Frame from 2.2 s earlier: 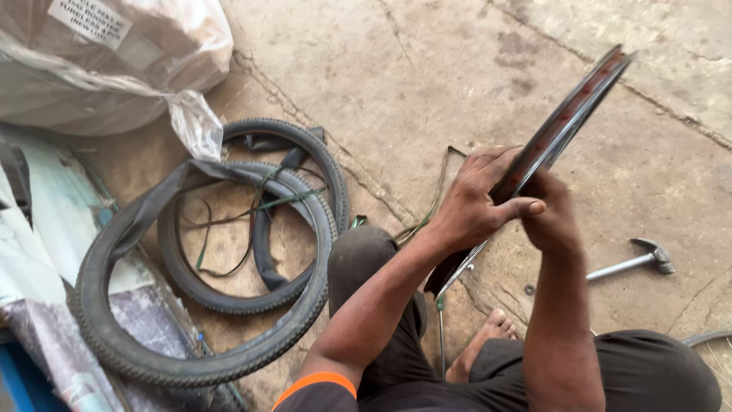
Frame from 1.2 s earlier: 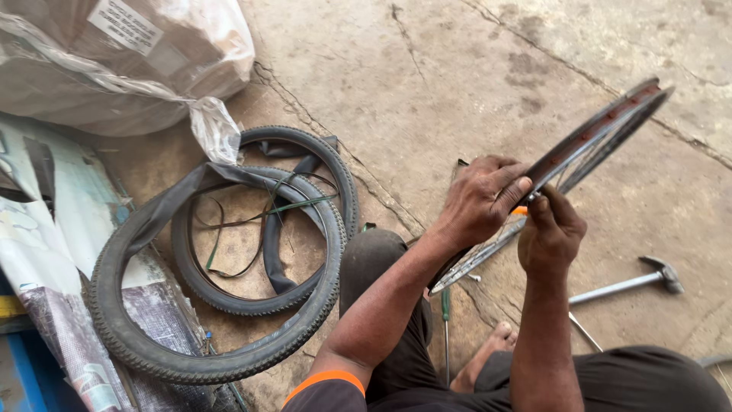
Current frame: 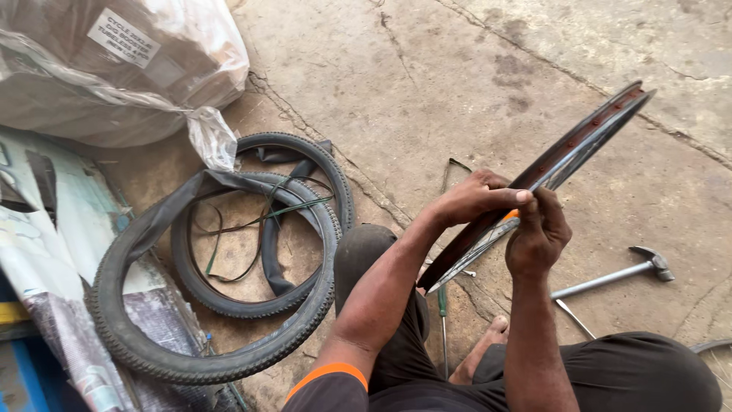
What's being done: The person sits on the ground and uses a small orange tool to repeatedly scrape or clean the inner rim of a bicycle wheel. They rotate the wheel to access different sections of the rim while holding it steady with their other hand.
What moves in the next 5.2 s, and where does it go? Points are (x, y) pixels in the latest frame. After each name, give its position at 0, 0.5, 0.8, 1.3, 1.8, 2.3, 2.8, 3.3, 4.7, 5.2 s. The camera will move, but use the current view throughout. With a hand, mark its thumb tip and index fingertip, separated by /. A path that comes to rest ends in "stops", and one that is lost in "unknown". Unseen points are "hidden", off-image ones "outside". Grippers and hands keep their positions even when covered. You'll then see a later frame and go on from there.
bicycle wheel with rusty rim bed and orange reflector: (534, 190) (526, 188) (534, 196) (534, 190) (534, 188) (552, 186) (549, 195) (531, 189) (537, 187) (537, 180)
left hand: (530, 198)/(510, 214) (544, 217)/(528, 168) (537, 222)/(521, 170) (549, 212)/(534, 165) (276, 170)/(237, 154) (377, 174)/(344, 130) (554, 222)/(551, 164) (539, 221)/(530, 156) (531, 231)/(530, 168) (549, 243)/(536, 167)
right hand: (530, 202)/(532, 189) (550, 189)/(530, 184) (516, 203)/(511, 199) (522, 192)/(534, 181) (527, 185)/(551, 175) (518, 188)/(543, 174) (552, 197)/(549, 182) (524, 201)/(535, 178) (540, 204)/(526, 183) (511, 188)/(529, 195)

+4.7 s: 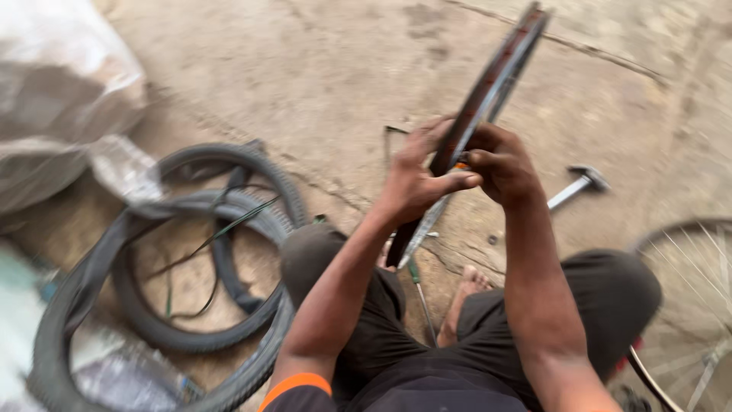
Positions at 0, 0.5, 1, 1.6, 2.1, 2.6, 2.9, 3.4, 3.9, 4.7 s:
bicycle wheel with rusty rim bed and orange reflector: (469, 140) (467, 134) (468, 141) (463, 139) (464, 146) (464, 135) (464, 137) (454, 141) (444, 139) (441, 144)
small metal spoke wrench: hidden (474, 167) hidden hidden hidden hidden hidden hidden (437, 154) hidden
left hand: (472, 185)/(458, 123) (490, 193)/(462, 121) (481, 185)/(454, 117) (486, 181)/(462, 123) (490, 188)/(470, 123) (481, 179)/(461, 123) (479, 173)/(457, 129) (451, 170)/(434, 128) (449, 163)/(419, 111) (424, 143)/(426, 118)
right hand: (477, 156)/(460, 137) (445, 147)/(463, 149) (455, 177)/(441, 162) (455, 159)/(453, 166) (476, 187)/(454, 159) (443, 156)/(452, 170) (443, 156)/(454, 161) (447, 169)/(445, 159) (440, 156)/(432, 142) (445, 154)/(431, 142)

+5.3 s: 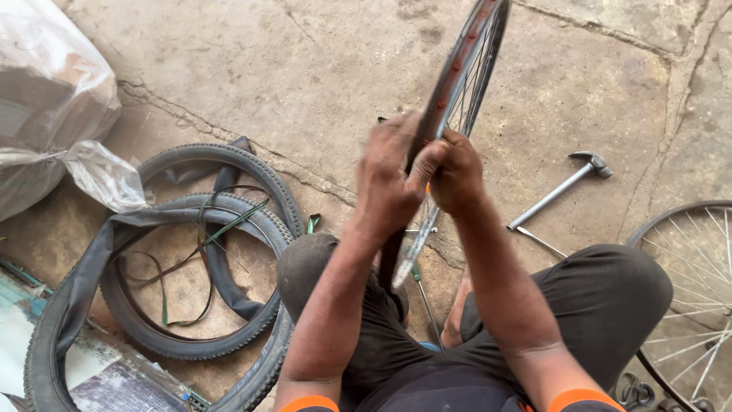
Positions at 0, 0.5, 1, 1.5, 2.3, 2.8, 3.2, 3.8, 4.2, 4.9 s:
bicycle wheel with rusty rim bed and orange reflector: (444, 140) (445, 139) (452, 140) (458, 142) (453, 156) stops
small metal spoke wrench: hidden hidden (460, 128) (458, 130) hidden hidden hidden hidden (445, 153) (452, 159)
left hand: (436, 148)/(422, 113) (456, 164)/(433, 129) (461, 185)/(439, 141) (466, 174)/(433, 100) (469, 179)/(448, 104) (468, 176)/(440, 103) (472, 176)/(444, 102) (460, 170)/(435, 102) (466, 175)/(441, 105) (475, 185)/(447, 112)
right hand: (432, 132)/(415, 147) (457, 154)/(448, 140) (461, 137)/(461, 131) (463, 142)/(458, 129) (451, 161)/(449, 155) (452, 157)/(446, 150) (460, 148)/(451, 138) (438, 157)/(437, 153) (427, 143)/(444, 131) (452, 136)/(451, 137)

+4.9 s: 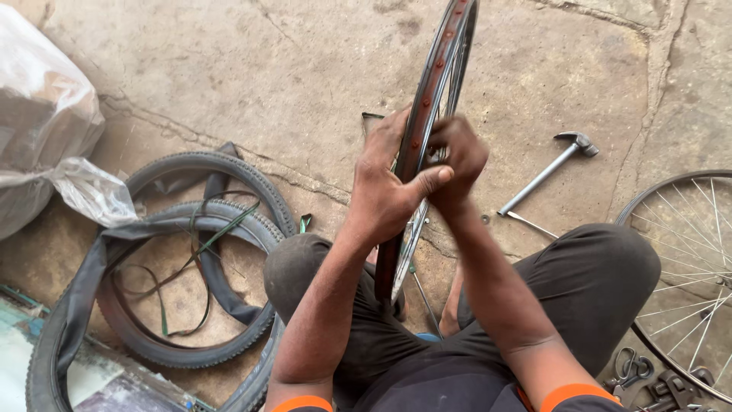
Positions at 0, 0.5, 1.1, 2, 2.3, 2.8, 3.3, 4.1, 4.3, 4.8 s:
bicycle wheel with rusty rim bed and orange reflector: (427, 147) (429, 145) (431, 144) (438, 145) (441, 145) (441, 149) (443, 151) (449, 148) (445, 151) (466, 139)
small metal spoke wrench: (429, 154) (434, 157) (437, 155) (438, 161) (442, 160) (450, 156) (449, 159) (448, 162) (444, 151) (450, 146)
left hand: (450, 178)/(416, 108) (451, 179)/(421, 107) (455, 187)/(426, 113) (455, 190)/(428, 116) (462, 197)/(439, 120) (458, 189)/(444, 124) (460, 195)/(446, 122) (459, 187)/(440, 119) (453, 180)/(435, 119) (442, 168)/(434, 123)
right hand: (426, 131)/(426, 131) (433, 159)/(429, 154) (444, 164)/(436, 159) (418, 169)/(419, 140) (422, 146)/(441, 156) (463, 158)/(446, 151) (448, 175)/(430, 162) (428, 155)/(437, 136) (434, 153)/(443, 148) (440, 149)/(449, 146)

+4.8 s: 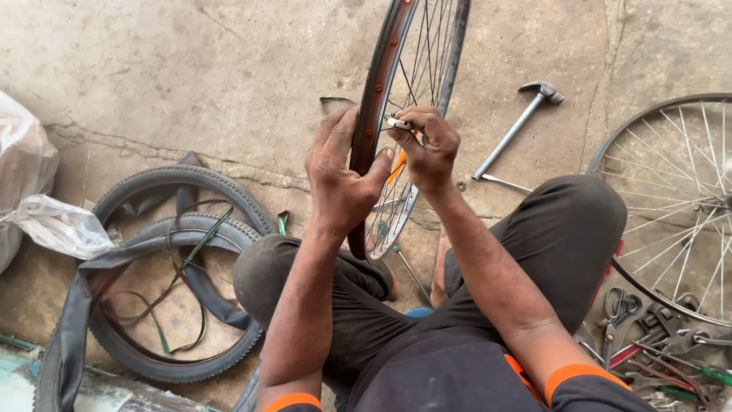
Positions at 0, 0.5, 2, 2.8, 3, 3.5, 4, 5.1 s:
bicycle wheel with rusty rim bed and orange reflector: (409, 114) (408, 117) (410, 105) (406, 117) (411, 113) (396, 114) (395, 117) (406, 117)
small metal spoke wrench: (399, 124) (393, 137) (408, 137) (394, 132) (390, 131) (381, 128) (384, 138) (404, 136)
left hand: (387, 151)/(365, 105) (395, 151)/(368, 104) (405, 156)/(374, 112) (416, 155)/(388, 99) (422, 156)/(393, 101) (399, 145)/(365, 95) (404, 150)/(370, 100) (413, 161)/(377, 98)
right hand: (389, 129)/(398, 124) (396, 138)/(391, 125) (415, 134)/(402, 115) (386, 146)/(390, 123) (416, 135)/(403, 110) (384, 138)/(387, 113) (396, 155)/(370, 130) (386, 137)/(398, 110)

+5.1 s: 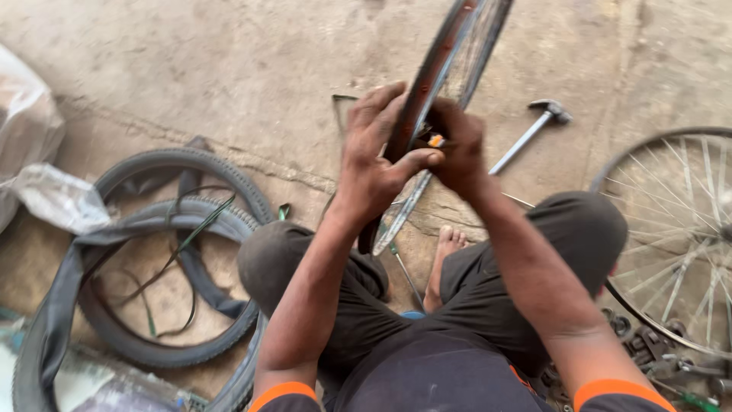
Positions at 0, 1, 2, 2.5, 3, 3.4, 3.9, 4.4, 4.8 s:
bicycle wheel with rusty rim bed and orange reflector: (435, 114) (464, 113) (462, 105) (451, 103) (445, 101) (443, 103) (437, 110) (449, 102) (464, 94)
small metal spoke wrench: (428, 134) (425, 130) (438, 130) (423, 128) (432, 134) (430, 136) (438, 129) (447, 121) hidden
left hand: (438, 158)/(410, 92) (420, 151)/(398, 135) (429, 173)/(413, 148) (422, 158)/(405, 153) (435, 158)/(402, 115) (434, 162)/(409, 108) (448, 162)/(415, 100) (441, 166)/(415, 109) (446, 172)/(433, 117)
right hand: (411, 133)/(425, 108) (414, 136)/(421, 151) (445, 124)/(445, 143) (407, 134)/(425, 120) (402, 133)/(417, 102) (399, 119)/(412, 97) (399, 112)/(415, 86) (449, 131)/(419, 113) (465, 127)/(434, 115)

